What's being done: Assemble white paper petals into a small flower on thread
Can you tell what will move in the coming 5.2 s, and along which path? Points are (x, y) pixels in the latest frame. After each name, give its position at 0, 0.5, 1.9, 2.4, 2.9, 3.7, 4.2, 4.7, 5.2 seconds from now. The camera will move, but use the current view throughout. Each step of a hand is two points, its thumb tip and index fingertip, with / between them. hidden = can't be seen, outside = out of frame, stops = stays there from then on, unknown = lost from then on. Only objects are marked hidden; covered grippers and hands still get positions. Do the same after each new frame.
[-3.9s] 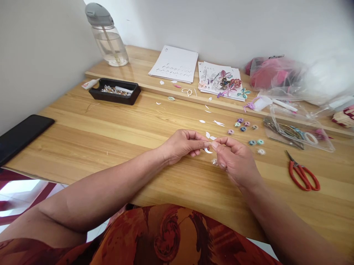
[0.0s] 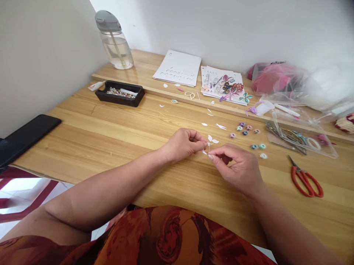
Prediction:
white paper petal on thin wire: (209, 144) (213, 157) (213, 158) (208, 143) (211, 158) (208, 144) (211, 157) (210, 143) (209, 155)
small white thread spool: hidden hidden hidden hidden hidden (224, 160) (230, 155) (229, 156) (228, 158)
left hand: (209, 146)/(206, 146) (210, 157)/(209, 158) (210, 157)/(210, 158) (209, 144)/(205, 144) (208, 158)/(208, 159) (209, 146)/(206, 146) (208, 157)/(207, 158) (212, 144)/(207, 145) (207, 155)/(207, 156)
right hand: (214, 155)/(210, 157) (216, 150)/(215, 151) (215, 151)/(215, 153) (211, 155)/(211, 158) (216, 151)/(215, 153) (211, 158)/(209, 159) (216, 153)/(215, 154) (210, 153)/(211, 157) (215, 154)/(215, 156)

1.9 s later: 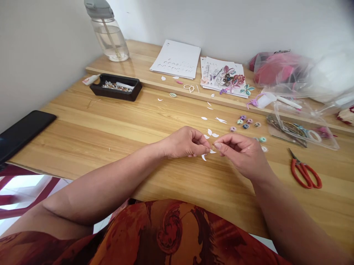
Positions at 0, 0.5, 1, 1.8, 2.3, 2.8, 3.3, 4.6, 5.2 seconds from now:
white paper petal on thin wire: (212, 152) (208, 136) (211, 152) (207, 138) (211, 151) (210, 137) (209, 149) (207, 147) (214, 146)
small white thread spool: hidden hidden hidden (224, 154) (231, 148) (229, 150) (228, 151) (221, 154) (213, 153)
left hand: (209, 151)/(210, 152) (209, 138)/(205, 138) (208, 151)/(208, 153) (208, 140)/(206, 140) (208, 151)/(207, 152) (211, 137)/(206, 139) (207, 149)/(207, 150) (204, 147)/(206, 148) (214, 147)/(210, 148)
right hand: (215, 145)/(215, 147) (210, 148)/(211, 152) (216, 145)/(215, 146) (211, 151)/(209, 152) (216, 146)/(215, 148) (210, 147)/(211, 150) (215, 148)/(214, 149) (214, 153)/(212, 154) (213, 146)/(214, 149)

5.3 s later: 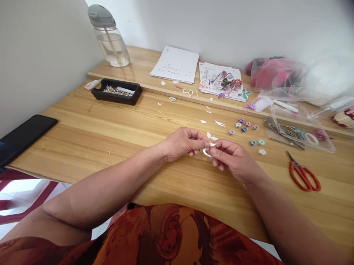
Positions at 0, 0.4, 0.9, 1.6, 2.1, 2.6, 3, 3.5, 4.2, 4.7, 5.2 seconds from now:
white paper petal on thin wire: (212, 144) (209, 139) (209, 137) (207, 141) (209, 154) (211, 142) (207, 141) (207, 151) (212, 159) (213, 158) (213, 142)
small white thread spool: (211, 156) (206, 155) (213, 158) (218, 155) (226, 151) (221, 151) (218, 151) (220, 151) hidden hidden (217, 157)
left hand: (213, 146)/(208, 146) (210, 140)/(205, 141) (210, 139)/(205, 139) (207, 142)/(203, 142) (206, 154)/(206, 155) (213, 144)/(208, 145) (207, 143)/(204, 143) (205, 152)/(205, 153) (208, 160)/(209, 161) (211, 158)/(210, 159) (214, 144)/(209, 146)

